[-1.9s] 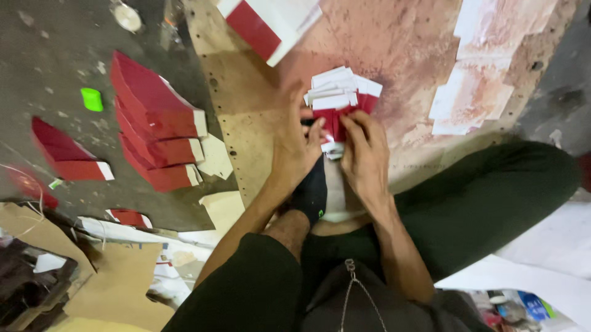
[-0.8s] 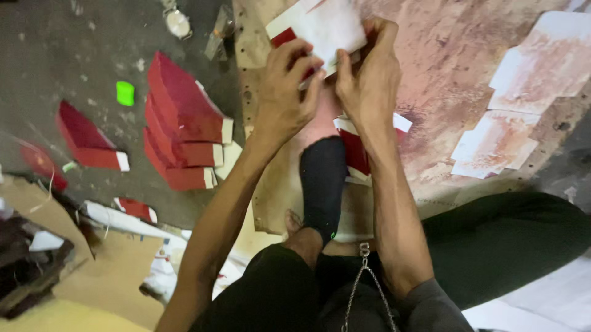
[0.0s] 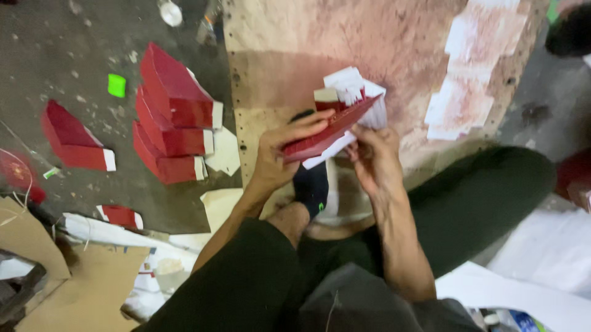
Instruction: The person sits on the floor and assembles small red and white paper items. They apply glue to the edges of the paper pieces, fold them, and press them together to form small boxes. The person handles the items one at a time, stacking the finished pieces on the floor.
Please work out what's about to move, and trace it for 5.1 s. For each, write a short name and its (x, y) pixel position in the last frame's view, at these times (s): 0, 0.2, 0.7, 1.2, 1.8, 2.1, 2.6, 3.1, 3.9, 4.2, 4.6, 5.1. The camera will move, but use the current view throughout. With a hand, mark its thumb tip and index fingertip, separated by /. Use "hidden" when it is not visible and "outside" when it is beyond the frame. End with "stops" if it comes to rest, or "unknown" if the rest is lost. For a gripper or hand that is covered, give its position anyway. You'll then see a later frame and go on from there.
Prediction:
bundle of red and white paper box blanks: (331, 132) (324, 115) (315, 112) (322, 95) (314, 101) (327, 116) (319, 106) (327, 104) (310, 86) (320, 115) (320, 124) (319, 124)
left hand: (317, 151)/(323, 128) (317, 140)/(315, 124) (299, 143)/(309, 104) (291, 120)/(290, 102) (316, 145)/(315, 132) (316, 131)/(311, 116) (319, 152)/(314, 137) (312, 147)/(294, 125) (295, 105)/(293, 91) (305, 139)/(303, 127) (310, 138)/(303, 126) (311, 142)/(300, 130)
right hand: (355, 136)/(357, 133) (348, 128)/(354, 127) (331, 123)/(344, 113) (357, 151)/(374, 128) (351, 154)/(352, 136) (356, 138)/(356, 127) (353, 150)/(357, 133) (349, 137)/(353, 121) (348, 133)/(352, 117) (350, 144)/(357, 135) (345, 123)/(353, 103) (344, 130)/(355, 109)

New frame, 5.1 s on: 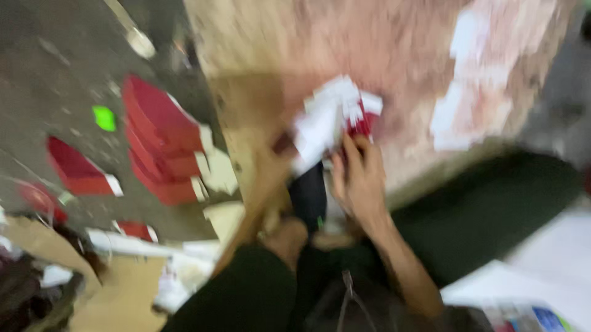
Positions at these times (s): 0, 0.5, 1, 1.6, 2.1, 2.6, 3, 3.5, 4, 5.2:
bundle of red and white paper box blanks: (312, 132) (310, 117) (309, 122) (285, 107) (296, 109) (293, 107) (324, 129) (308, 120) (303, 106) (311, 131)
left hand: (306, 150)/(294, 137) (309, 157)/(300, 141) (293, 134)/(288, 125) (294, 130)/(285, 119) (299, 147)/(295, 133) (288, 136)/(285, 127) (297, 113)/(280, 93) (303, 123)/(294, 109) (298, 136)/(292, 123) (293, 117)/(277, 107)
right hand: (335, 146)/(345, 123) (333, 148)/(347, 126) (330, 157)/(342, 133) (334, 159)/(341, 141) (341, 165)/(346, 153) (337, 170)/(345, 154) (343, 138)/(348, 114) (352, 147)/(354, 118) (342, 155)/(350, 137) (332, 142)/(337, 119)

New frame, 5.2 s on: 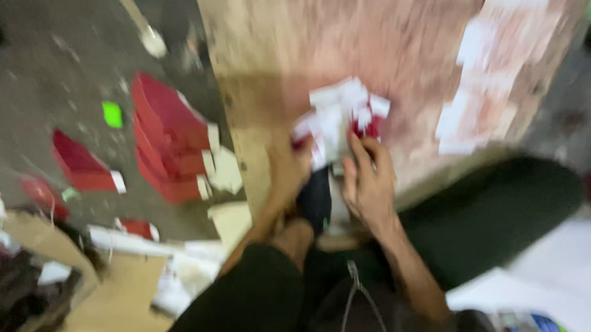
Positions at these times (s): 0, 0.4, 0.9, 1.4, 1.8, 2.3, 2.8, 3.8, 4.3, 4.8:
bundle of red and white paper box blanks: (319, 136) (314, 123) (331, 138) (323, 133) (316, 124) (324, 137) (315, 137) (299, 135) (315, 123) (323, 144)
left hand: (302, 123)/(287, 113) (297, 136)/(286, 128) (315, 136)/(304, 120) (315, 134)/(297, 112) (310, 122)/(295, 114) (315, 124)/(295, 111) (313, 130)/(301, 115) (308, 135)/(304, 134) (298, 127)/(287, 126) (313, 130)/(301, 128)
right hand: (342, 147)/(348, 126) (342, 218)/(344, 201) (346, 157)/(348, 138) (345, 151)/(351, 135) (339, 159)/(347, 136) (343, 148)/(349, 135) (340, 150)/(346, 132) (337, 164)/(349, 149) (336, 158)/(349, 144) (341, 153)/(351, 138)

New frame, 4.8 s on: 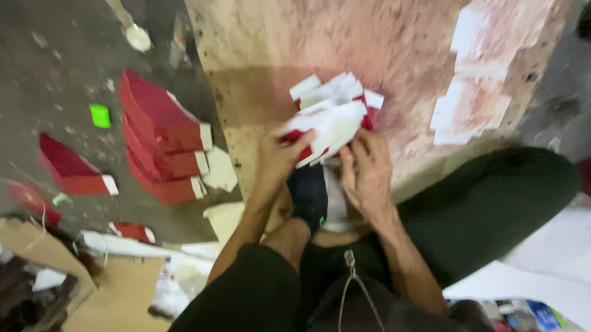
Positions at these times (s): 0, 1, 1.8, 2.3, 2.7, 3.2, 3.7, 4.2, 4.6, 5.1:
pile of red and white paper box blanks: (345, 101) (345, 101) (345, 101) (345, 101) (327, 104) (325, 139) (302, 148) (324, 136) (355, 151) (357, 159)
bundle of red and white paper box blanks: (323, 131) (317, 129) (308, 125) hidden hidden hidden hidden hidden hidden hidden
left hand: (313, 117)/(300, 114) (318, 117)/(303, 109) (302, 123)/(304, 106) (334, 121)/(333, 99) (338, 144)/(337, 103) (323, 155)/(346, 76) (288, 104)/(276, 80) (331, 128)/(335, 119) (355, 145)/(357, 107) (357, 160)/(342, 88)
right hand: (342, 139)/(352, 124) (340, 138)/(344, 124) (347, 139)/(348, 118) (354, 138)/(347, 106) (346, 95)/(371, 53) (343, 134)/(363, 97) (339, 146)/(354, 102) (350, 136)/(360, 107) (448, 132)/(407, 89) (423, 149)/(389, 80)

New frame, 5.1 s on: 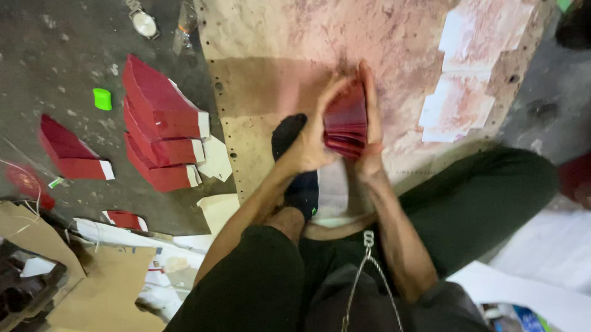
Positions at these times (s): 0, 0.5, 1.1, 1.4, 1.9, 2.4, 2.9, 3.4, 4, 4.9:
pile of red and white paper box blanks: (345, 118) (340, 111) (329, 125) (320, 108) (318, 102) (323, 106) (323, 121) (325, 108) (321, 113) (329, 104)
left hand: (349, 148)/(334, 79) (323, 138)/(336, 77) (329, 127)/(324, 99) (320, 128)/(304, 80) (335, 140)/(306, 78) (315, 115)/(303, 84) (324, 119)/(310, 84) (309, 108)/(313, 96) (313, 104)/(315, 99) (307, 120)/(314, 97)
right hand: (407, 129)/(376, 72) (319, 170)/(342, 113) (353, 93)/(354, 71) (384, 97)/(383, 52) (365, 138)/(372, 73) (318, 149)/(352, 99) (326, 125)/(375, 91) (328, 129)/(355, 87) (325, 120)/(335, 93) (319, 137)/(360, 97)

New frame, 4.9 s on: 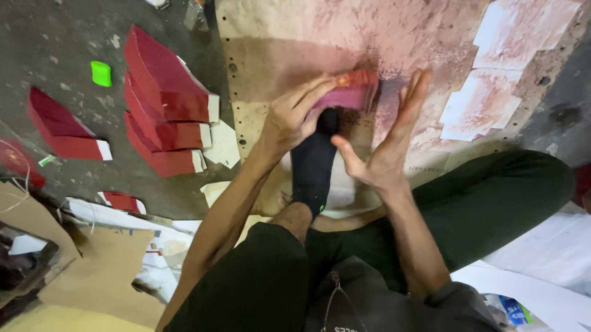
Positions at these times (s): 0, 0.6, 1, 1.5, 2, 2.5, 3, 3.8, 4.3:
pile of red and white paper box blanks: (345, 92) (349, 107) (335, 112) (337, 118) (362, 58) (365, 36) (432, 26) (429, 31) (447, 44)
left hand: (319, 107)/(329, 83) (330, 111)/(337, 93) (332, 113)/(339, 91) (338, 120)/(345, 106) (318, 83)/(335, 51) (337, 51)/(348, 19) (411, 32)/(425, 8) (397, 61)/(431, 26) (400, 71)/(434, 39)
right hand: (333, 129)/(386, 89) (346, 108)/(360, 82) (346, 105)/(359, 81) (353, 115)/(356, 88) (349, 94)/(357, 53) (421, 60)/(472, 19) (392, 47)/(470, 12) (432, 57)/(503, 26) outside

